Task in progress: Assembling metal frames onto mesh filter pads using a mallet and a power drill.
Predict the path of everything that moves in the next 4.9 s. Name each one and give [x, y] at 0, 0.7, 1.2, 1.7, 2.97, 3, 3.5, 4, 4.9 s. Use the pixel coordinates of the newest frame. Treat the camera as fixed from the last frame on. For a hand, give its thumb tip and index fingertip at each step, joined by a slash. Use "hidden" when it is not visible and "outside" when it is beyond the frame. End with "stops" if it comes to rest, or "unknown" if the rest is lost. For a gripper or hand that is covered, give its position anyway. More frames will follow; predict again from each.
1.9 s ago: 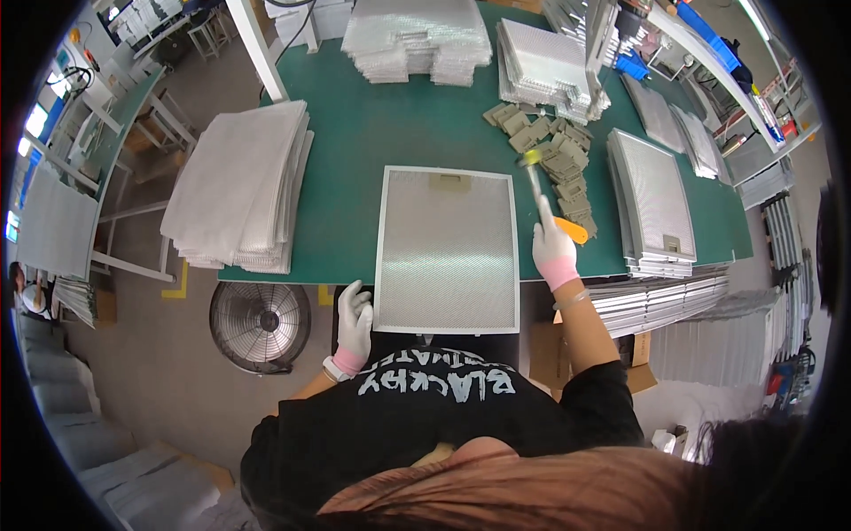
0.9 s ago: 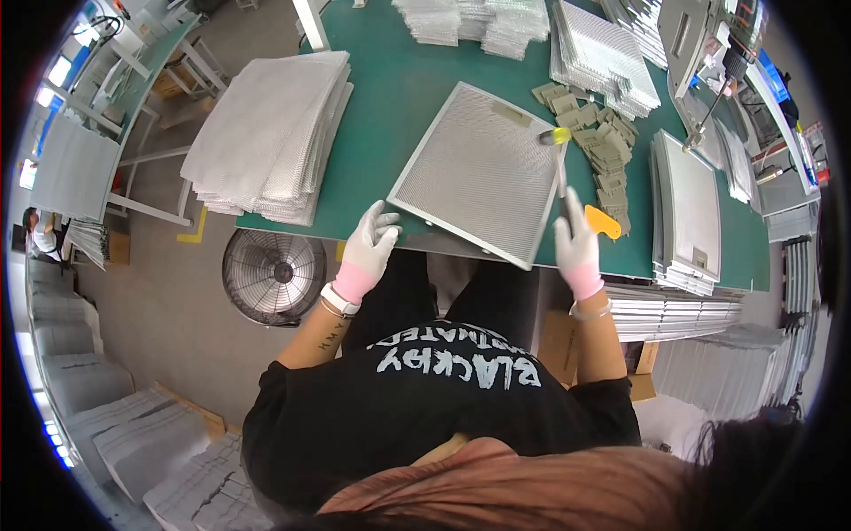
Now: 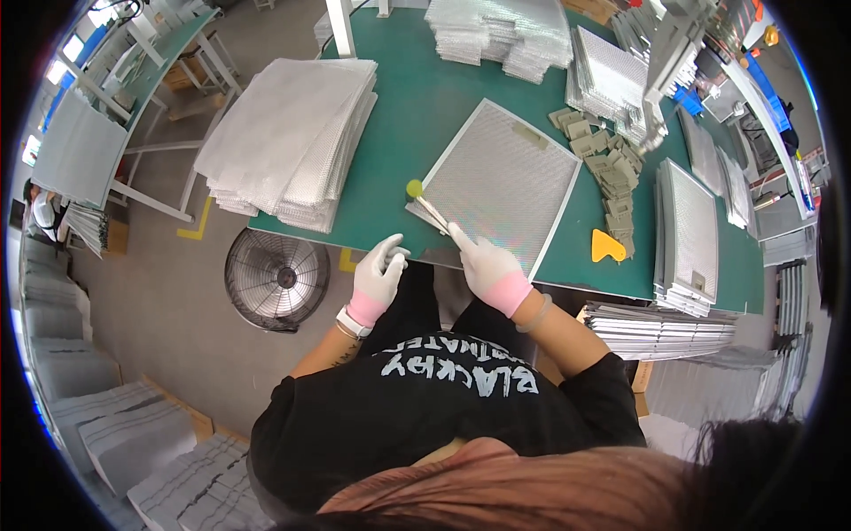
framed mesh filter: [499, 186] [469, 231] [614, 218] [697, 239] stops
yellow-headed mallet: [431, 208] [597, 189] stops
fine notched mesh sheet: [282, 134] [282, 134] [283, 123] [290, 122] [481, 191] [482, 191] [491, 189] hidden hidden
notched mesh sheet: [503, 21] [503, 21] [503, 21] [503, 21] outside outside [496, 79] [490, 182] [491, 185]
left hand: [400, 257]/[400, 238] [449, 311]/[443, 310] [287, 188]/[257, 152] [286, 177]/[252, 148] [462, 216]/[455, 177] [463, 216]/[455, 177] [393, 185]/[392, 149] [430, 214]/[410, 178] [427, 213]/[405, 179]
right hand: [467, 256]/[454, 223] [567, 210]/[575, 183] [671, 287]/[674, 277] [685, 286]/[695, 293] [540, 9]/[565, 4] [541, 3]/outside [580, 150]/[599, 128] [534, 249]/[541, 235] [523, 250]/[531, 235]

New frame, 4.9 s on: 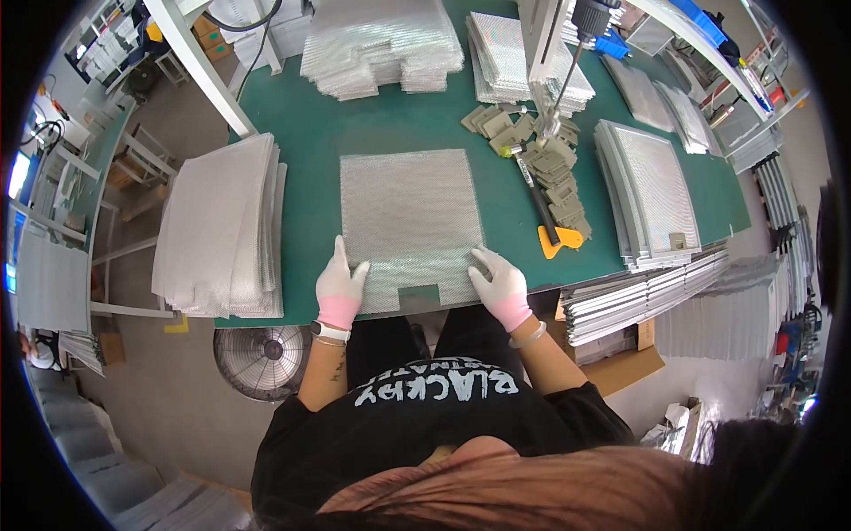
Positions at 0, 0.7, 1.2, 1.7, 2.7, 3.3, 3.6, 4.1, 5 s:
notched mesh sheet: [411, 228] [422, 204] [422, 204] [422, 204] hidden hidden hidden hidden hidden
shiny notched mesh sheet: [512, 52] [512, 52] [513, 48] [359, 140] [411, 211] [414, 224] [414, 232] [414, 242] [413, 248]
olive plastic latch: hidden hidden hidden hidden hidden hidden [551, 159] [434, 325] [434, 334]
left hand: [368, 265]/[338, 238] [368, 260]/[362, 230] [369, 260]/[363, 229] [374, 231]/[372, 201] [384, 259]/[352, 226] [385, 274]/[376, 237] [425, 350]/[421, 332] [405, 322]/[417, 320] [424, 329]/[433, 336]
right hand: [472, 271]/[476, 253] [493, 63]/[520, 67] [542, 45]/[572, 46] [417, 272]/[447, 207] [467, 239]/[482, 206] [540, 161]/[558, 149] [541, 164]/[546, 152] [439, 325]/[431, 320] [460, 312]/[453, 323]

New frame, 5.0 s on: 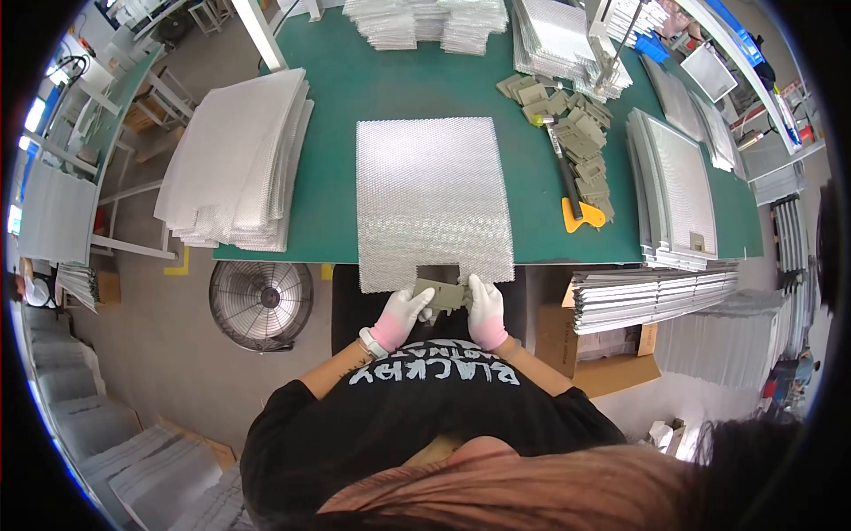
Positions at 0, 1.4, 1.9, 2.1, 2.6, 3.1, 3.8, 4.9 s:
shiny notched mesh sheet: [433, 199] [437, 215] [438, 223] [440, 225] [449, 203] [453, 197] [463, 183] [491, 175]
olive plastic latch: [440, 296] [468, 290] [472, 291] [473, 294] [455, 272] [454, 268] [466, 255] [478, 232]
bendable metal frame strip: hidden hidden hidden hidden hidden hidden [654, 282] [519, 281]
left hand: [431, 288]/[438, 298] [470, 266]/[479, 226] [469, 271]/[476, 233] [470, 278]/[476, 239] [405, 182]/[400, 157] [382, 181]/[374, 157] [452, 264]/[459, 227] [448, 294]/[476, 285]
right hand: [471, 277]/[462, 287] [483, 274]/[470, 282] [480, 272]/[472, 270] [481, 277]/[474, 275] [454, 316]/[450, 298] [534, 235]/[545, 225] [587, 297]/[588, 293] [534, 308]/[523, 294]

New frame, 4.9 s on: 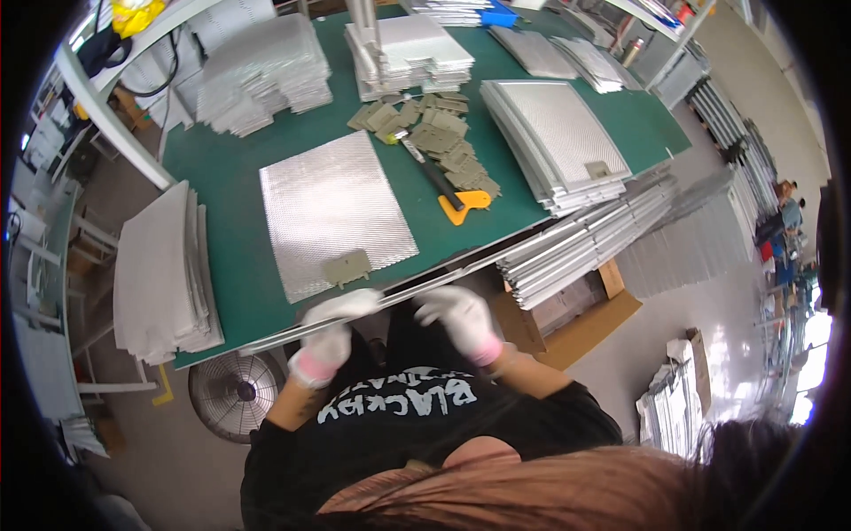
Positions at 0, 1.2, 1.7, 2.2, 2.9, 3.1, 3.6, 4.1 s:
shiny notched mesh sheet: [335, 214] [335, 235] [308, 196] [309, 211] [316, 196] [317, 177] [236, 190] [259, 59]
olive plastic latch: [346, 267] [335, 298] [317, 246] [327, 260] [344, 257] [344, 259] [296, 321] [290, 191]
bendable metal frame strip: [412, 292] [416, 260] [403, 257] [409, 250] [421, 259] [427, 267] [402, 301] [394, 216]
left hand: [340, 330]/[366, 312] [383, 284]/[401, 276] [367, 218]/[377, 211] [373, 236]/[395, 232] [275, 288]/[267, 256] [272, 287]/[253, 255] [200, 354]/[212, 335] [205, 219]/[193, 199]
right hand: [446, 309]/[431, 300] [424, 268]/[413, 255] [403, 262]/[400, 237] [375, 219]/[378, 209] [400, 223]/[393, 215] [407, 225]/[399, 216] [377, 258]/[372, 246] [375, 144]/[401, 161]

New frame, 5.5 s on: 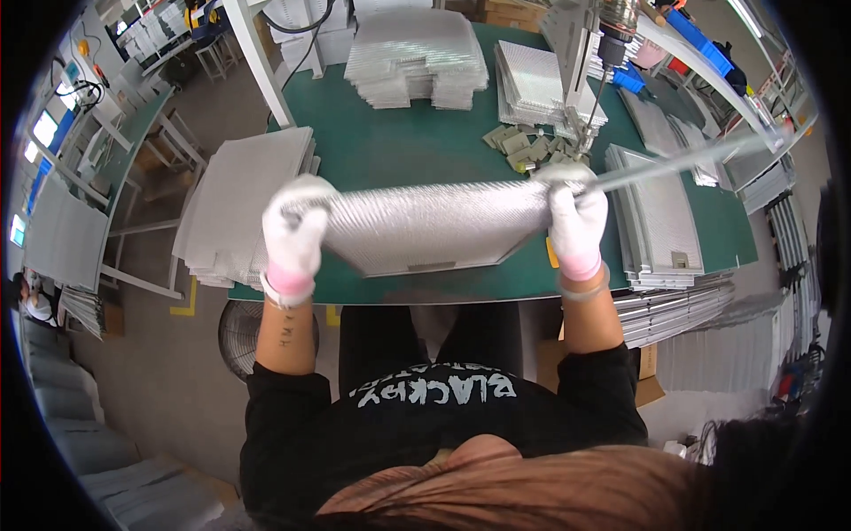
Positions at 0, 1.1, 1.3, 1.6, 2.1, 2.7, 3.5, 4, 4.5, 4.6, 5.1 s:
shiny notched mesh sheet: [436, 226] [449, 354] [448, 356] [446, 334] [449, 238] [446, 345] [435, 343] [445, 258] [437, 212] stops
bendable metal frame strip: [527, 239] [531, 300] [532, 302] [533, 282] [547, 235] [530, 295] [528, 299] [549, 245] [529, 228] stops
left hand: [331, 221]/[340, 201] [409, 271]/[423, 262] [474, 285]/[487, 271] [423, 265]/[433, 257] [352, 250]/[349, 245] [380, 327]/[397, 307] [356, 285]/[360, 278] [343, 282]/[346, 276] [335, 204]/[337, 194] stops
right hand: [552, 187]/[545, 176] [564, 401]/[555, 368] [564, 392]/[555, 367] [573, 344]/[561, 327] [555, 223]/[541, 218] [555, 372]/[550, 359] [561, 368]/[548, 349] [548, 244]/[541, 245] [541, 183]/[594, 145] [530, 183]/[598, 135] [533, 182]/[582, 121]

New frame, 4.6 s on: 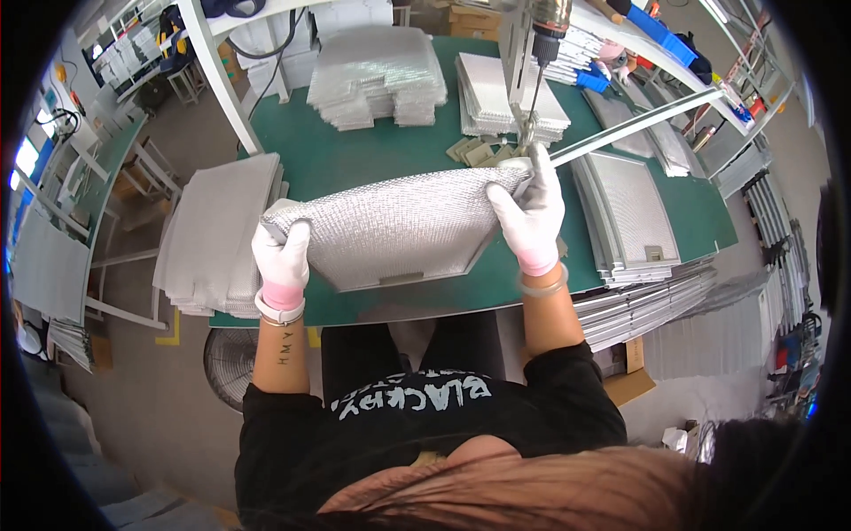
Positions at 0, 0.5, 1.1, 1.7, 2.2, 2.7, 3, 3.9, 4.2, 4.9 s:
shiny notched mesh sheet: [399, 228] [397, 228] [398, 245] [379, 254] [372, 248] [371, 243] [366, 242] [366, 245] [379, 245] [385, 256]
olive plastic latch: [400, 279] [399, 284] [402, 287] [387, 292] [378, 296] [376, 293] [370, 293] [371, 294] [382, 290] [390, 284]
bendable metal frame strip: [489, 242] [490, 239] [433, 199] [369, 211] [344, 199] [342, 190] [336, 187] [342, 187] [347, 190] [326, 200]
left hand: [301, 222]/[303, 213] [302, 226]/[306, 213] [311, 236]/[311, 221] [321, 225]/[271, 199] [332, 210]/[270, 193] [317, 203]/[282, 179] [299, 203]/[278, 176] [305, 200]/[284, 175] [308, 206]/[290, 187] [304, 218]/[292, 199]
right hand: [491, 193]/[557, 139] [493, 192]/[539, 127] [503, 205]/[472, 178] [428, 221]/[392, 211] [416, 212]/[359, 188] [418, 201]/[355, 182] [417, 200]/[353, 181] [409, 199]/[356, 180] [371, 203]/[347, 182] [342, 220]/[334, 184]

